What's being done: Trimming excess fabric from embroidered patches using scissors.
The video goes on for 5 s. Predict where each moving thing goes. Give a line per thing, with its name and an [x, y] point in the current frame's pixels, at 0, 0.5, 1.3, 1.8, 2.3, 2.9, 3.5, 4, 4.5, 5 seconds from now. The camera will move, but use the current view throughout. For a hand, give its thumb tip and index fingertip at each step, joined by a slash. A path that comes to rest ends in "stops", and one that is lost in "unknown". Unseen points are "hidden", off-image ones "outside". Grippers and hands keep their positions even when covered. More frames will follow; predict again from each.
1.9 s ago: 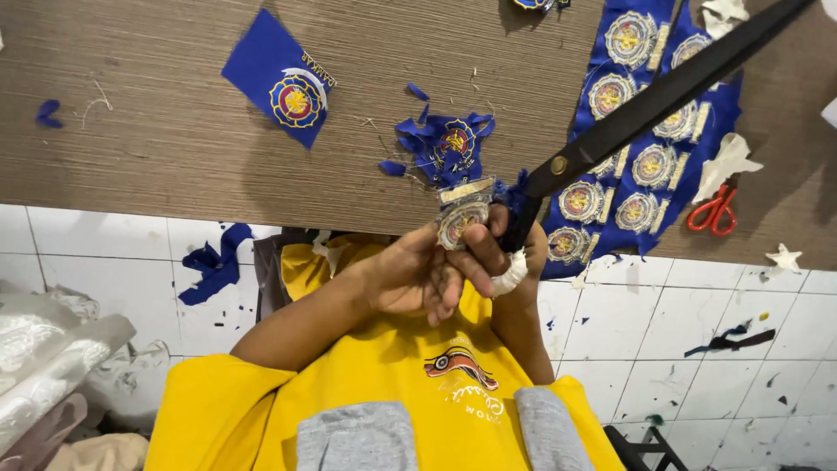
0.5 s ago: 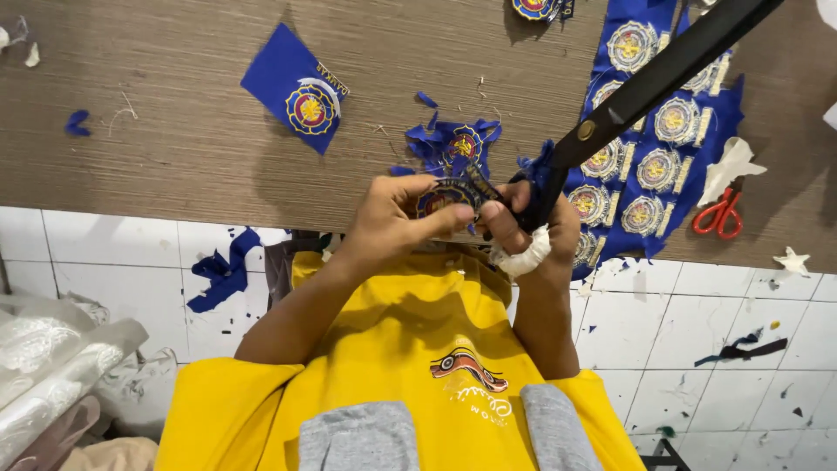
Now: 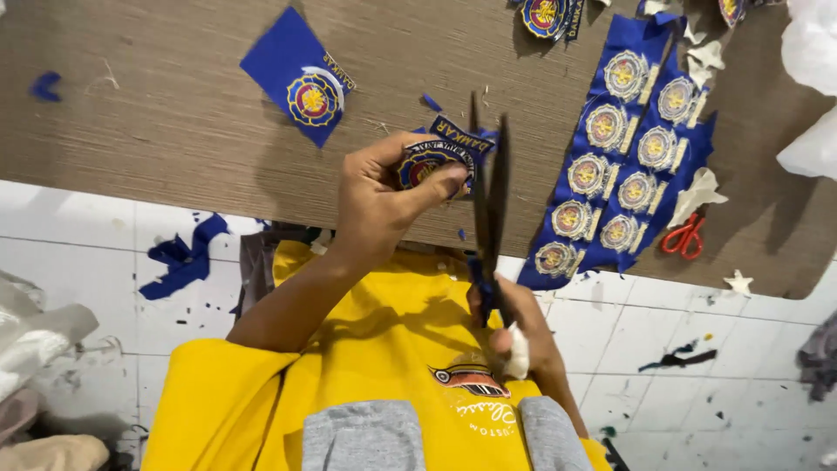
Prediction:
large black scissors: [489, 229] [489, 223] [499, 225] [500, 226] [504, 225] [676, 178] [670, 165] [659, 164] [607, 136] [595, 126]
round embroidered patch with DAMKAR label: [441, 160] [442, 161] [444, 165] [444, 168] [438, 164] [467, 218] [486, 228] stops
left hand: [462, 173]/[450, 151] [469, 174]/[459, 152] [470, 184]/[466, 159] [461, 188]/[463, 158] [459, 180]/[455, 163] [486, 212]/[467, 194] [498, 256]/[506, 212] [469, 193]/[479, 198] [497, 251]/[513, 192] [499, 250]/[505, 215]
right hand: [482, 336]/[471, 308] [491, 344]/[476, 310] [493, 337]/[489, 312] [493, 337]/[490, 311] [505, 335]/[466, 288] [531, 241]/[549, 241] [507, 259]/[537, 241] [505, 226]/[526, 237] [497, 261]/[525, 230] [516, 243]/[529, 225]

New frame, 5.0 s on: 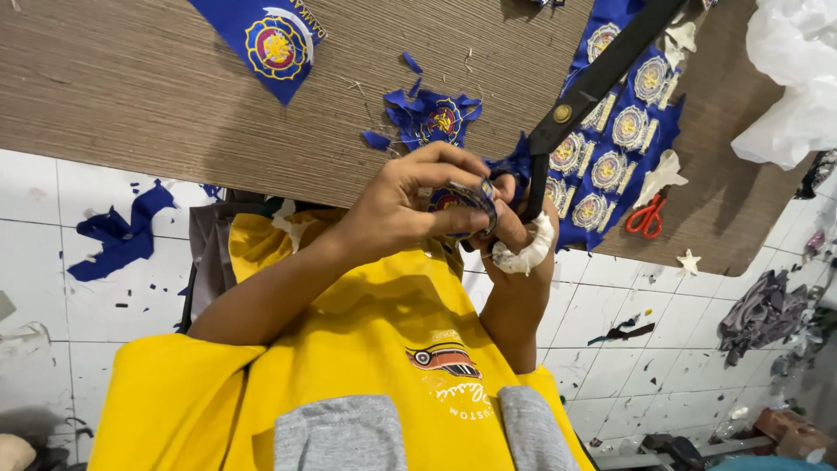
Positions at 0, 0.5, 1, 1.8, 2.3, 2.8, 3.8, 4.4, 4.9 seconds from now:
large black scissors: [582, 96] [653, 135] [583, 166] [510, 225] [509, 224] [520, 229] [531, 236] [573, 186] [501, 249]
round embroidered patch with DAMKAR label: [464, 204] [459, 198] [443, 166] [419, 162] [429, 179] [424, 189] [401, 201] [428, 173] [425, 194]
left hand: [481, 223]/[489, 186] [478, 212]/[495, 161] [466, 174]/[468, 118] [451, 167]/[450, 118] [442, 166]/[450, 153] [439, 171]/[440, 158] [418, 165]/[422, 169] [448, 179]/[449, 139] [448, 194]/[446, 169]
right hand: [496, 218]/[509, 199] [495, 207]/[528, 213] [539, 281]/[516, 248] [481, 279]/[529, 301] [483, 283]/[529, 305] [495, 278]/[545, 303] [520, 273]/[574, 312] [501, 285]/[517, 261] [501, 345]/[481, 283]

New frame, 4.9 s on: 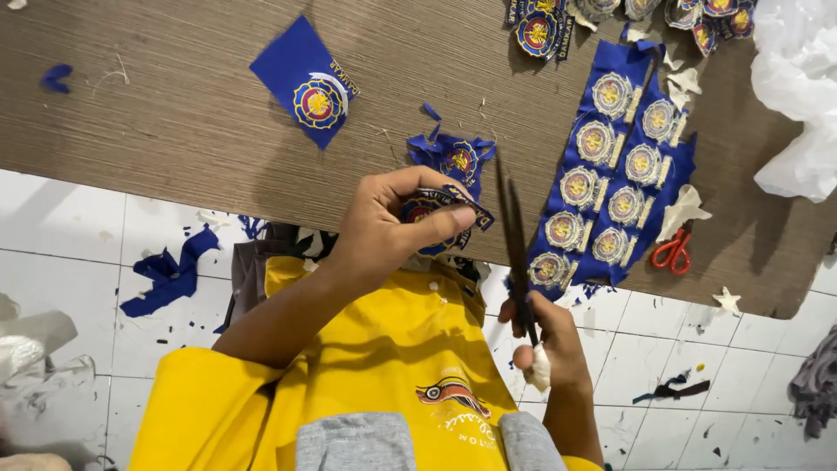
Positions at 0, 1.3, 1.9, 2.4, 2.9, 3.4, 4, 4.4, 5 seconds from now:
large black scissors: [519, 277] [509, 286] [509, 285] [506, 280] [519, 264] [509, 269] [524, 236] [629, 190] [612, 209]
round embroidered patch with DAMKAR label: [442, 218] [429, 206] [427, 208] [426, 206] [428, 203] [428, 199] [438, 202] [483, 231] [470, 258]
left hand: [462, 218]/[460, 197] [471, 213]/[421, 175] [470, 216]/[418, 174] [470, 213]/[417, 172] [466, 211]/[417, 171] [468, 212]/[414, 170] [463, 198]/[454, 164] [478, 222]/[494, 169] [422, 217]/[428, 178]
right hand: [522, 372]/[501, 313] [536, 365]/[514, 345] [538, 369]/[515, 345] [532, 364]/[515, 344] [537, 354]/[519, 335] [515, 357]/[515, 327] [504, 320]/[514, 306] [489, 261]/[523, 270] [475, 279]/[506, 280]

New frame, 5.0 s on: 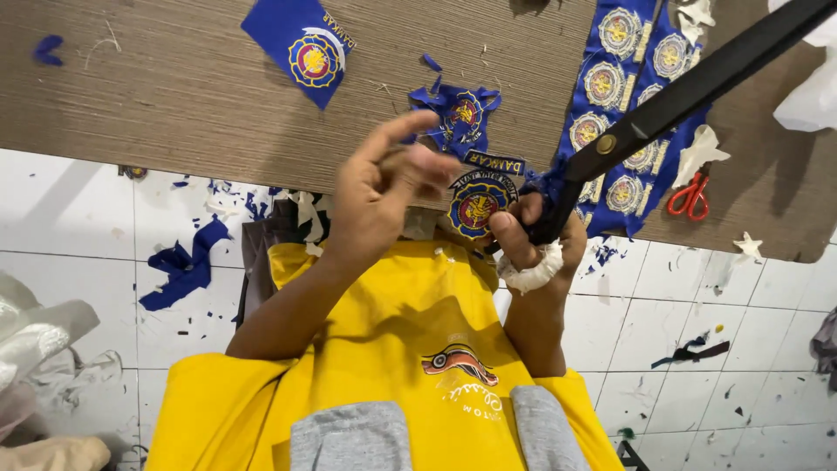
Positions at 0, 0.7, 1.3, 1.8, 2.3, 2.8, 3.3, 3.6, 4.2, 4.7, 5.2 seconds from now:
large black scissors: [628, 131] [544, 246] [536, 230] [564, 239] [540, 225] [516, 216] [528, 205] [546, 207] [559, 198] [586, 191] [570, 194]
round embroidered patch with DAMKAR label: [481, 200] [483, 146] [477, 147] [508, 153] [489, 147] [454, 103] [455, 105] [478, 118] [485, 110] [488, 75] [495, 120]
left hand: [429, 156]/[433, 116] [458, 176]/[463, 156] [463, 173]/[469, 151] [478, 171]/[498, 153] [457, 163]/[477, 140] [415, 119]/[442, 106] [428, 111]/[449, 82] [451, 119]/[476, 93] [452, 101]/[476, 85] [456, 60]/[489, 40] [460, 106]/[493, 92]
right hand: [487, 221]/[519, 220] [496, 309]/[534, 261] [509, 281]/[551, 302] [524, 293]/[579, 298] [516, 270]/[566, 286] [497, 255]/[542, 281] [500, 255]/[549, 265] [519, 261]/[572, 260] [546, 243]/[591, 270] [568, 242]/[626, 267] [552, 242]/[612, 263]

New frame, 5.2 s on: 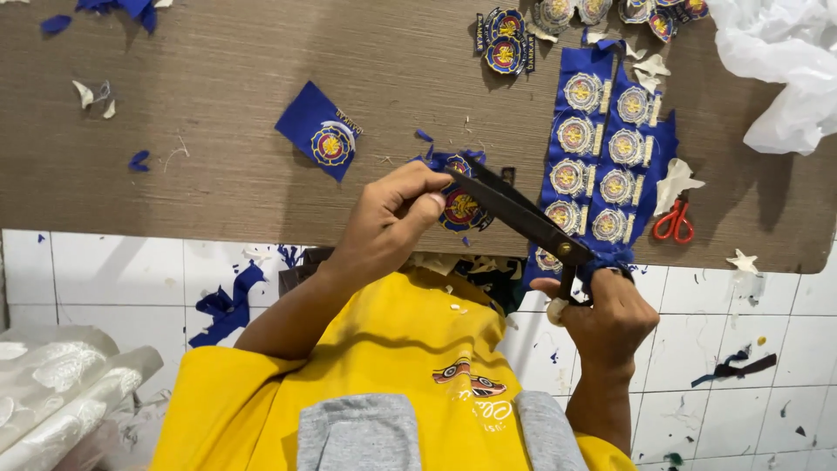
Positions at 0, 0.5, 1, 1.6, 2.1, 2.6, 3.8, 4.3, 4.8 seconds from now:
large black scissors: [548, 238] [547, 237] [545, 227] [548, 218] [534, 197] [535, 195] [526, 191] stops
round embroidered patch with DAMKAR label: [464, 203] [461, 198] [457, 165] [451, 148] [478, 53] [498, 45] hidden [511, 55] [511, 55]
embroidered patch with ragged blue fabric edges: [456, 172] [456, 172] [456, 172] [456, 172] [456, 172] [456, 172] [446, 149] [474, 160] [480, 175]
left hand: [437, 196]/[461, 182] [436, 187]/[460, 179] [433, 171]/[452, 160] [424, 161]/[442, 149] [464, 68]/[463, 58] [507, 111]/[502, 61] [462, 173]/[433, 111] [415, 154]/[447, 142] [477, 165]/[466, 149]
right hand: [536, 279]/[590, 295] [538, 281]/[583, 300] [533, 276]/[574, 292] [533, 269]/[570, 275] [522, 251]/[530, 245] [519, 248]/[525, 246] [497, 243]/[541, 261] [500, 241]/[542, 260] [503, 237]/[542, 258]

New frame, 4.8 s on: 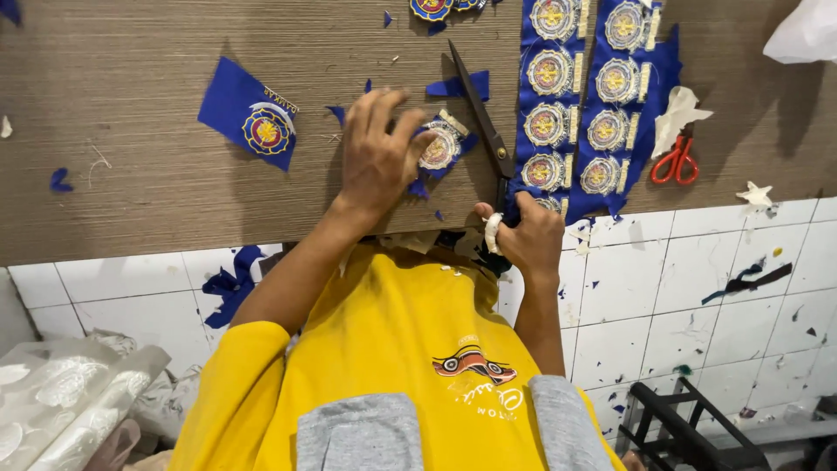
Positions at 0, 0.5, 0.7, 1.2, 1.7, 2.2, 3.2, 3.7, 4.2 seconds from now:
large black scissors: [498, 148] [498, 145] [495, 144] [483, 135] stops
embroidered patch with ragged blue fabric edges: [441, 144] [439, 132] [438, 133] [447, 145] [474, 176] [461, 188] [451, 191] [447, 200] [451, 237]
left hand: [435, 133]/[421, 115] [434, 138]/[431, 120] [417, 129]/[425, 120] [421, 150]/[426, 128] [449, 185]/[460, 157] [428, 202]/[440, 177] [424, 200]/[431, 176] [413, 204]/[422, 183] [444, 226]/[452, 208]
right hand: [477, 207]/[522, 226] [487, 217]/[516, 220] [490, 226]/[511, 216] [477, 213]/[499, 185] [478, 204]/[536, 149] [488, 162]/[496, 139] [449, 230]/[497, 162] [504, 196]/[508, 174] [506, 253]/[487, 267]

